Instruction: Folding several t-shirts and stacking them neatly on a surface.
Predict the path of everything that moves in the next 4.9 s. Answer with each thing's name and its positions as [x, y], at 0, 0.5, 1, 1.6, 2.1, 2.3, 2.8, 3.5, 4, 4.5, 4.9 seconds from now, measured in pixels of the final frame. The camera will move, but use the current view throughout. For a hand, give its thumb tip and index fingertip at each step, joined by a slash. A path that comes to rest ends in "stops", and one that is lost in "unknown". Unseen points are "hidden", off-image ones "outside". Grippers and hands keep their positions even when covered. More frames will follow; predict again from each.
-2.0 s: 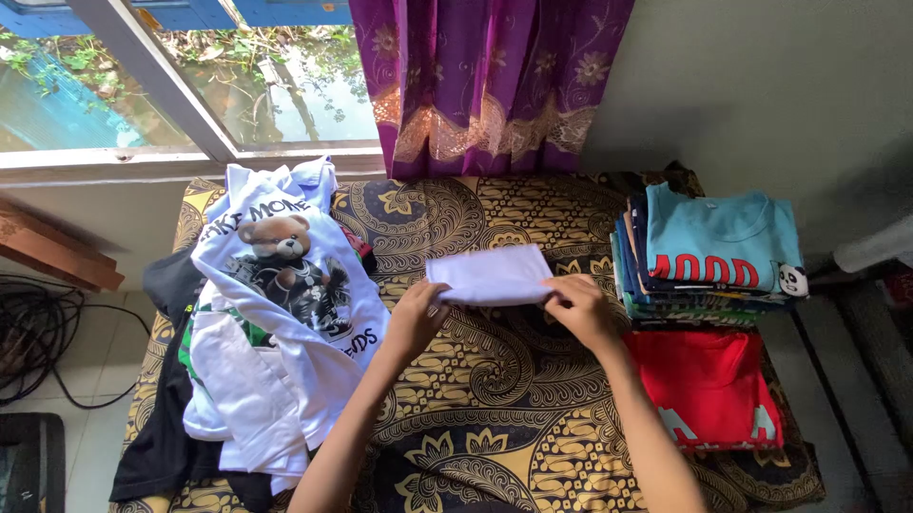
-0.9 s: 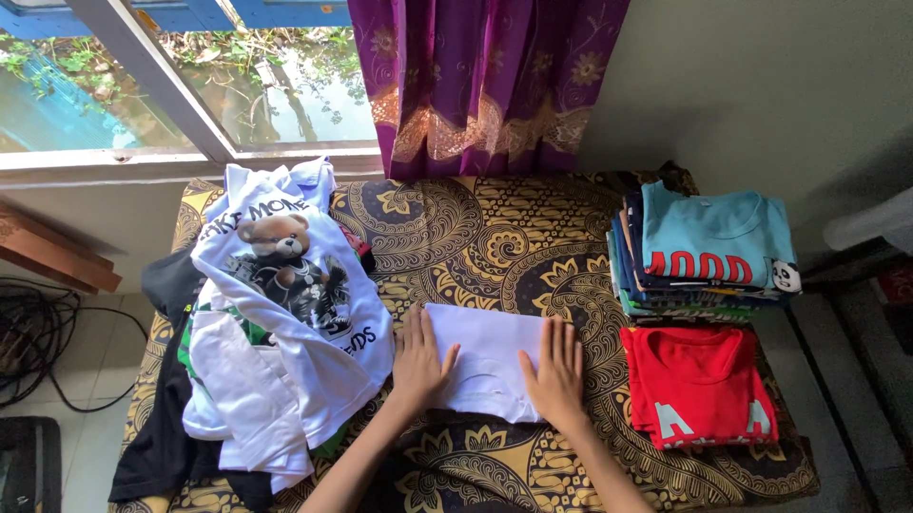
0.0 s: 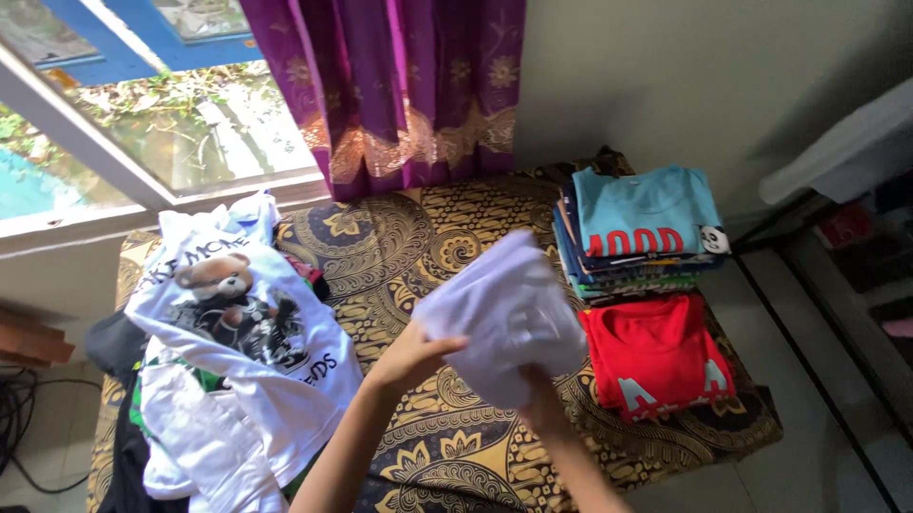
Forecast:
plain white t-shirt: [502, 319] [485, 377] [609, 335] [672, 348] [666, 357] [650, 348] [661, 370] stops
white teddy bear print t-shirt: [240, 325] [240, 325] [240, 325] [240, 325] [240, 325] [240, 325] [240, 325] [419, 342] [480, 355] [476, 353] [449, 346]
left hand: [461, 340]/[479, 298] [434, 370]/[432, 383] [544, 334]/[543, 326] [616, 342]/[587, 339] [670, 385]/[660, 331] [618, 380]/[616, 326] [230, 290]/[138, 312] [519, 376]/[521, 340] [442, 346]/[418, 278] [443, 304]/[443, 284] [412, 308]/[385, 290]
right hand: [492, 374]/[488, 356] [530, 363]/[537, 350] [671, 321]/[672, 324] [706, 324]/[718, 327] [671, 333]/[681, 304] [661, 319]/[682, 291] [515, 355]/[513, 326] [499, 300]/[487, 287] [548, 276]/[535, 277] [552, 265]/[543, 261] [505, 322]/[534, 271]

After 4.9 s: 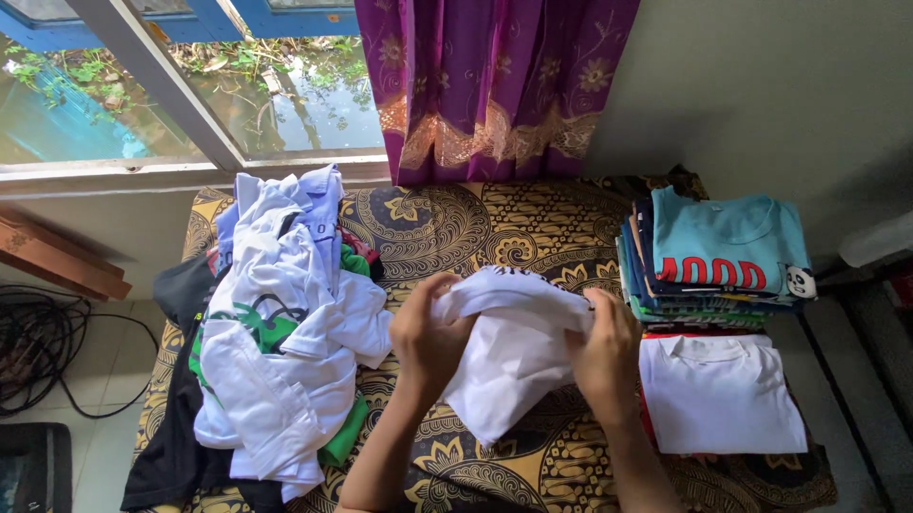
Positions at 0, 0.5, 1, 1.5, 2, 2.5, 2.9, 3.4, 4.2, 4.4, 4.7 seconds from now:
white teddy bear print t-shirt: [506, 342] [516, 320] [487, 325] [549, 383] [597, 483] [508, 352] [505, 350] [514, 341] [493, 343] [491, 342] [485, 339]
left hand: [480, 299]/[458, 277] [522, 257]/[483, 250] [544, 211]/[481, 208] [378, 334]/[375, 304] [323, 423]/[310, 387] [415, 245]/[416, 224] [530, 254]/[532, 243] [564, 225]/[567, 208] [534, 228]/[528, 217] [509, 208]/[512, 206] [520, 236]/[495, 199]
right hand: [559, 328]/[599, 281] [508, 324]/[581, 292] [505, 299]/[541, 262] [766, 303]/[758, 287] [824, 276]/[833, 285] [594, 238]/[597, 222] [610, 425]/[626, 431] [631, 457]/[636, 458] [566, 485]/[558, 475] [566, 486]/[559, 474] [555, 488]/[551, 471]

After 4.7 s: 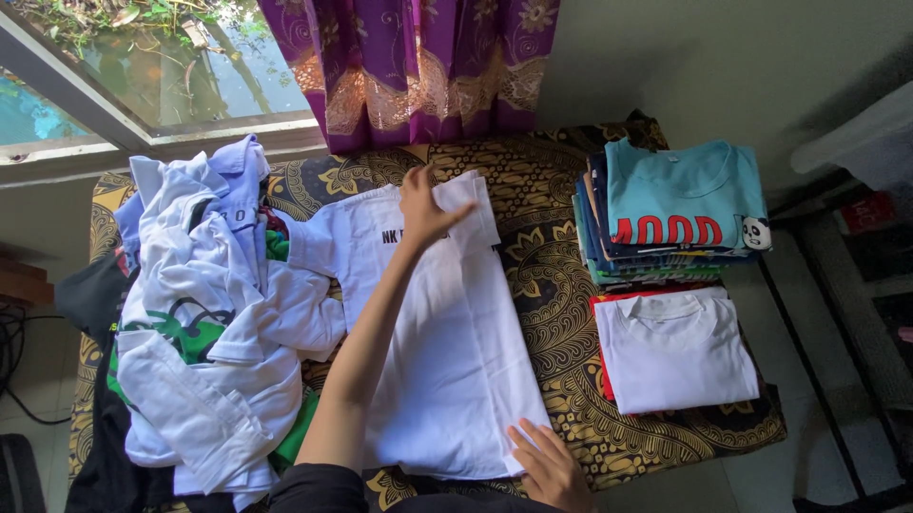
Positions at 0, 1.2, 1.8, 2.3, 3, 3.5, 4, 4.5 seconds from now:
white teddy bear print t-shirt: [435, 331] [432, 342] [426, 340] [442, 332] [453, 335] [458, 337] [455, 339] [462, 327]
left hand: [473, 206]/[442, 167] [445, 321]/[411, 273] [388, 452]/[360, 442] [441, 479]/[430, 452] [431, 496]/[424, 465] [450, 496]/[445, 467] [442, 499]/[423, 468] [444, 489]/[429, 472]
right hand: [524, 462]/[519, 446] [448, 231]/[464, 196] [332, 277]/[335, 238] [407, 205]/[414, 213] [441, 226]/[454, 224] [453, 224]/[469, 222] [437, 378]/[439, 324] [494, 478]/[474, 451]

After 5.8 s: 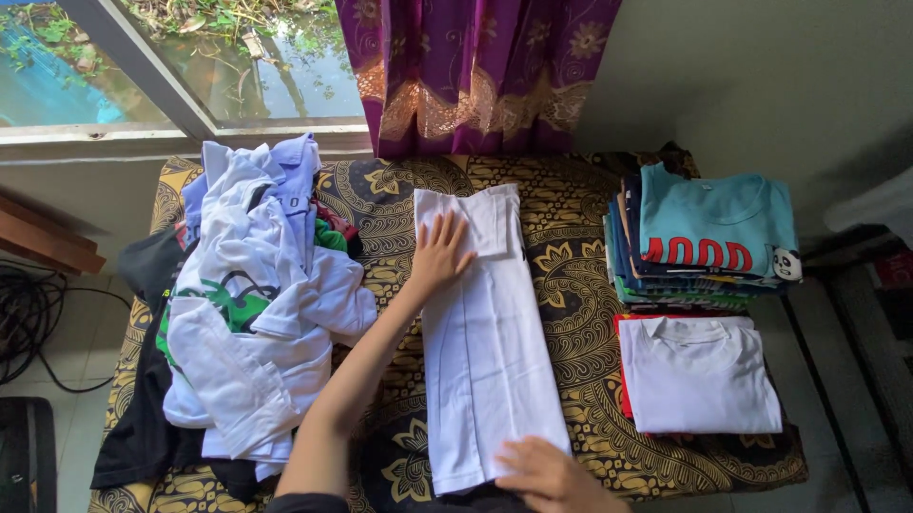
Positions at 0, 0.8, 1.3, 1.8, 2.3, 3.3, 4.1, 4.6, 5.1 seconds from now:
white teddy bear print t-shirt: [485, 339] [480, 337] [474, 290] [476, 306] [472, 310] [475, 313] [475, 270] [474, 271] [472, 277]
left hand: [474, 253]/[463, 219] [428, 412]/[450, 397] [427, 328]/[433, 330] [426, 331]/[423, 321] [444, 360]/[423, 319] [414, 405]/[428, 378] [426, 225]/[418, 231] [474, 258]/[467, 225] [448, 242]/[410, 220]
right hand: [525, 484]/[503, 474] [547, 396]/[527, 389] [531, 325]/[531, 329] [528, 339]/[533, 333] [509, 359]/[532, 319] [532, 399]/[524, 373] [518, 227]/[527, 226] [480, 256]/[495, 222] [493, 250]/[523, 221]

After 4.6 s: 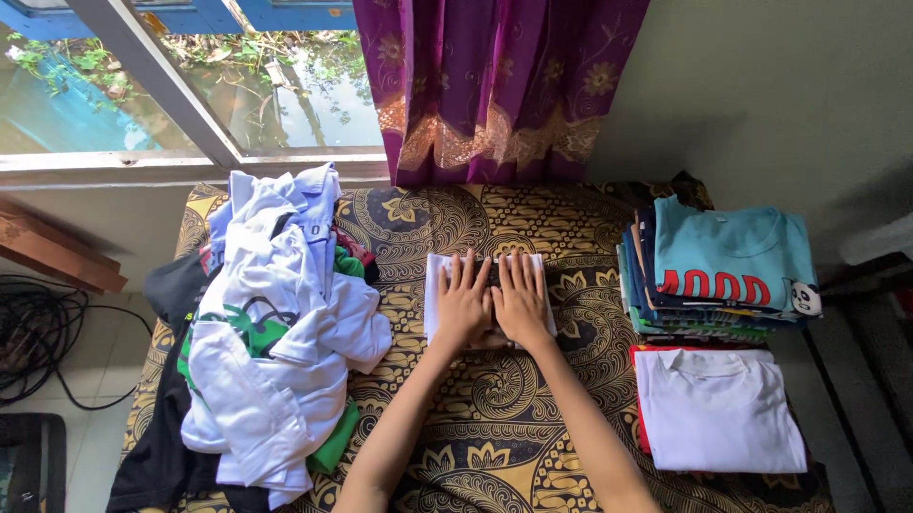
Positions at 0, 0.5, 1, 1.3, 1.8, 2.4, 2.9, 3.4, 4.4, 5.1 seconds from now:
white teddy bear print t-shirt: [488, 299] [486, 310] [490, 309] [505, 324] [486, 338] [457, 329] [474, 326] [467, 327] [733, 243] [729, 251]
left hand: [488, 285]/[480, 253] [462, 270]/[425, 248] [448, 284]/[444, 287] [449, 280]/[430, 267] [456, 305]/[457, 291] [464, 325]/[442, 287] [438, 288]/[396, 267] [423, 298]/[398, 301] [672, 207]/[643, 214] [729, 243]/[705, 201]
right hand: [493, 283]/[508, 250] [506, 277]/[536, 249] [524, 294]/[529, 291] [541, 306]/[543, 302] [470, 343]/[471, 316] [478, 320]/[494, 281] [499, 285]/[519, 254] [508, 298]/[518, 305] [777, 229]/[783, 230] [757, 243]/[768, 218]

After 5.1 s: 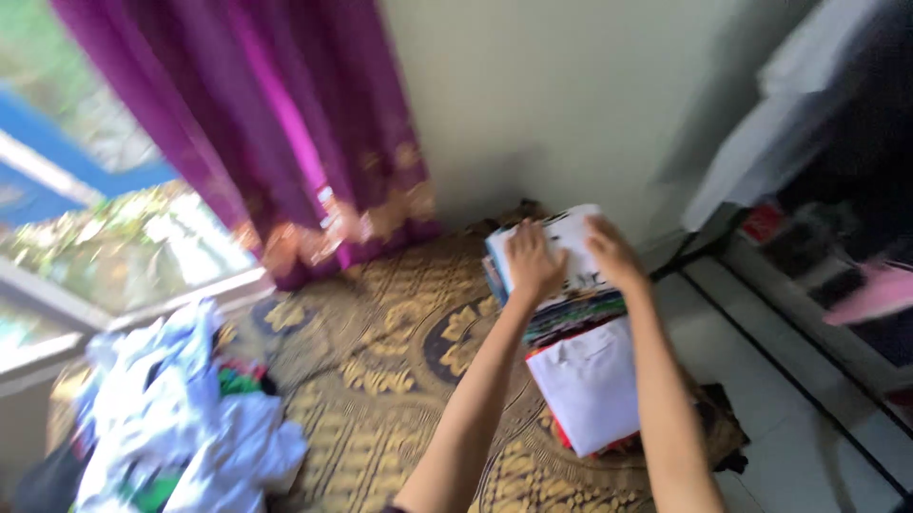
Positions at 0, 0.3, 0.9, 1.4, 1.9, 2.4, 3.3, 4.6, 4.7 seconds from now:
white teddy bear print t-shirt: [553, 256] [538, 267] stops
white t-shirt with green print: [150, 470] [150, 470] [116, 508] [89, 501] [278, 461] [393, 365] [491, 290] [441, 327] [419, 333]
white garment with brown stain: outside outside outside outside outside [286, 469] [315, 461] outside outside
left hand: [565, 247]/[536, 220] [508, 323]/[493, 290] [154, 443]/[119, 460] [93, 470]/[79, 479] [241, 490]/[189, 443] [347, 431]/[300, 365] [274, 428]/[248, 424] [349, 357]/[328, 325] [310, 362]/[291, 336]
right hand: [586, 239]/[586, 216] [571, 248]/[576, 231] [409, 317]/[401, 305] [399, 340]/[398, 326] [338, 390]/[334, 359] [438, 309]/[431, 299] [507, 285]/[494, 260] [505, 301]/[491, 258] [509, 299]/[496, 269]

